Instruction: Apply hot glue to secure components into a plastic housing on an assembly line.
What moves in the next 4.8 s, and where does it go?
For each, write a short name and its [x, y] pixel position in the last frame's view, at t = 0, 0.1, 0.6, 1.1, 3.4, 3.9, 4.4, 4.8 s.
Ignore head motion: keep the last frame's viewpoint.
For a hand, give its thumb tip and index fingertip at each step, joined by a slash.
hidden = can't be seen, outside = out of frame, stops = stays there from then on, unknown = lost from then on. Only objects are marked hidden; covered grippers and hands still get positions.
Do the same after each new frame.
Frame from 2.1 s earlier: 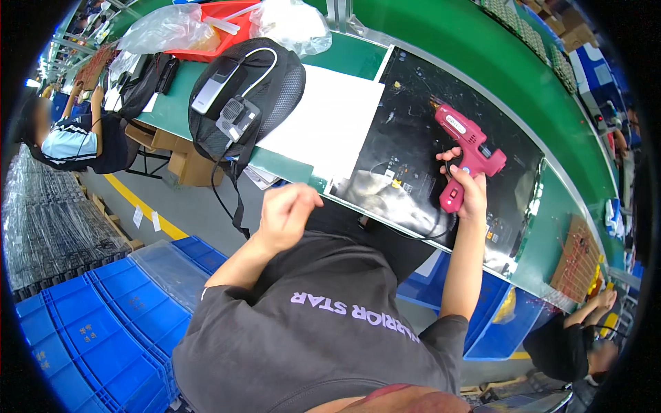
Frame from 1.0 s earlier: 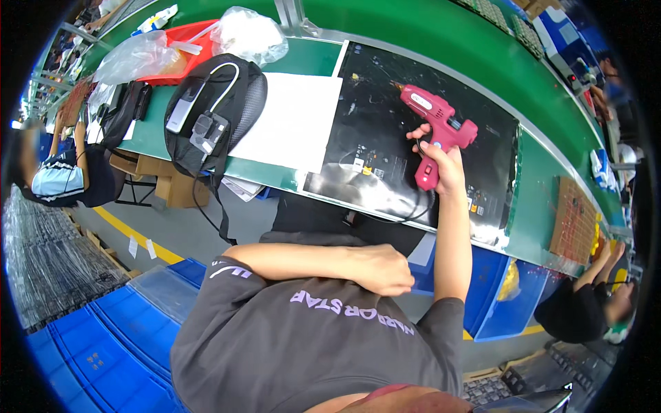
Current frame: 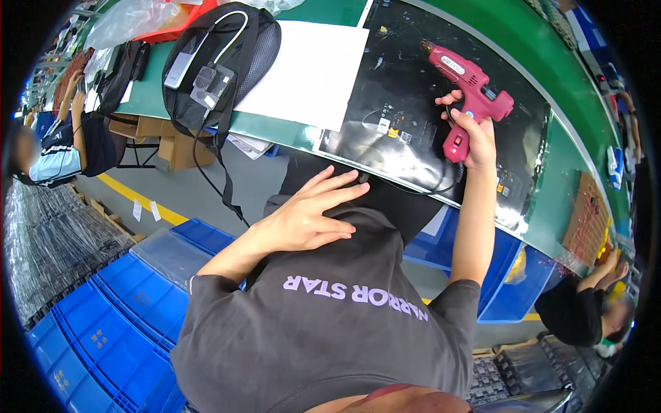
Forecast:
left hand: [345, 237]/[350, 228] [342, 239]/[346, 231] [294, 172]/[291, 174] [288, 149]/[290, 149] [281, 143]/[281, 154] [285, 147]/[283, 147] [281, 153]/[276, 145] [296, 138]/[292, 129]

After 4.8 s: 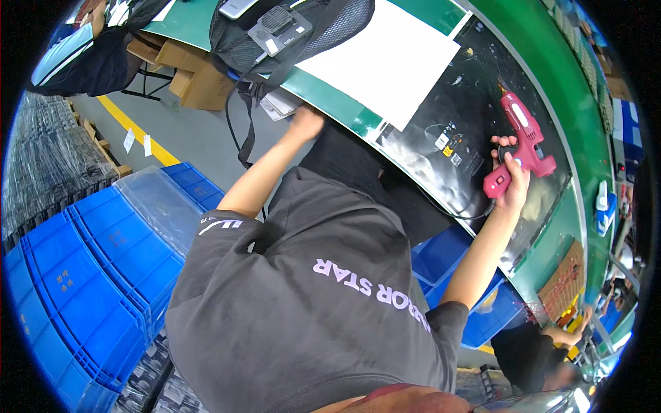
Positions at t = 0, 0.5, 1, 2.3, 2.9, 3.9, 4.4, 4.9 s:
left hand: [330, 114]/[327, 103] [320, 110]/[319, 102] [350, 156]/[354, 141] [301, 144]/[308, 125] [312, 144]/[318, 138] [328, 150]/[323, 147] [317, 121]/[309, 129] [314, 130]/[311, 116]

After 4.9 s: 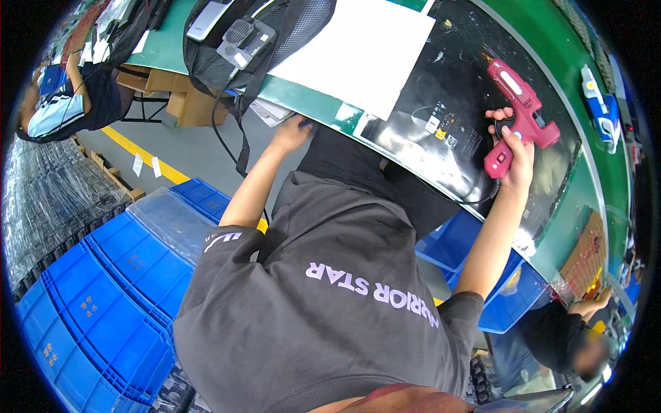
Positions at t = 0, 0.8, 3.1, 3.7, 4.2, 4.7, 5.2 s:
pink hot glue gun: [522, 106] hidden hidden [557, 166] [558, 184] [551, 176] [543, 170]
white and blue plastic housing with yellow insert and wire: [594, 97] [594, 97] [564, 42] [552, 26] [509, 119] [497, 119] [486, 119]
left hand: [310, 130]/[306, 117] [320, 124]/[320, 124] [536, 27]/[537, 19] [485, 18]/[484, 3] [449, 141]/[460, 131] [475, 75]/[470, 62] [478, 86]/[480, 74]

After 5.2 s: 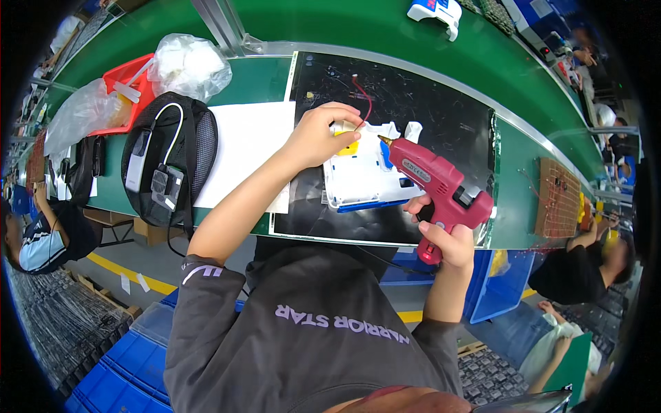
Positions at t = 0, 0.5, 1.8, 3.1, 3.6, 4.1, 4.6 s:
pink hot glue gun: [440, 184] [436, 182] [436, 179] [426, 174] [422, 173] [408, 181] [409, 179]
left hand: [357, 137]/[356, 124] [313, 119]/[331, 111] [248, 221]/[249, 213] [310, 147]/[317, 128] [358, 125]/[356, 113] [352, 124]/[350, 122] [352, 124]/[350, 121]
right hand: [421, 226]/[422, 200] [420, 226]/[420, 199] [424, 228]/[424, 193] [416, 221]/[413, 191] [413, 217]/[410, 191] [404, 222]/[402, 200] [403, 218]/[404, 202]

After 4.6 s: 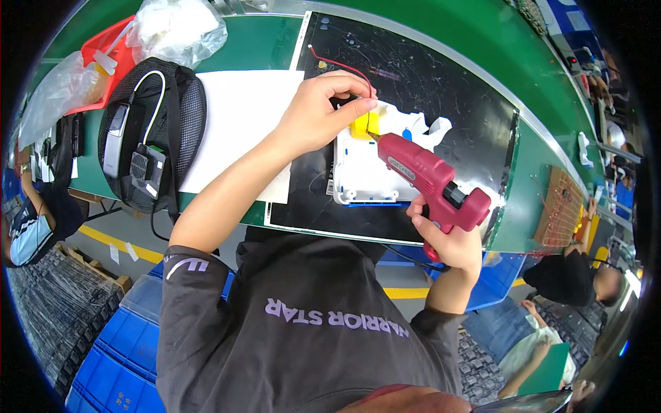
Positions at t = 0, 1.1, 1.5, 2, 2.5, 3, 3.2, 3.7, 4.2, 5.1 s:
pink hot glue gun: [429, 179] [435, 182] [437, 184] [441, 185] [442, 185] [448, 189] [447, 189] [438, 192] stops
left hand: [371, 106]/[368, 101] [372, 107]/[368, 103] [375, 114]/[372, 111] [376, 121]/[374, 119] stops

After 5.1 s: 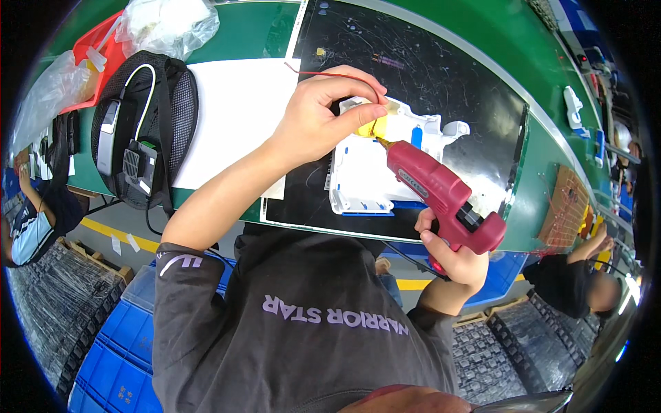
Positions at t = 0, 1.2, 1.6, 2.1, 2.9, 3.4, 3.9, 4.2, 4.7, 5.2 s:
pink hot glue gun: [441, 191] [442, 191] [447, 184] [469, 196] [492, 195] [471, 179] [459, 176] [457, 171] [456, 166] [449, 166]
white and blue plastic housing with yellow insert and wire: [382, 158] [387, 158] [393, 158] [400, 177] outside outside hidden hidden hidden hidden
white and blue plastic housing with yellow insert and wire: [574, 110] [574, 110] [574, 110] [574, 110] [574, 110] [574, 110] [574, 110] [574, 110] [574, 110] [535, 52]
left hand: [380, 114]/[377, 107] [370, 104]/[377, 93] [359, 102]/[363, 76] [350, 135]/[359, 97] outside outside outside [321, 107]/[330, 76] [464, 78]/[471, 70] [514, 59]/[520, 45]
right hand: [423, 236]/[430, 214] [422, 237]/[428, 213] [427, 229]/[430, 205] [445, 244]/[447, 213] [475, 228]/[474, 205] [458, 215]/[453, 189] [445, 211]/[443, 186] [437, 203]/[440, 179] [432, 193]/[439, 172] [426, 191]/[432, 168]

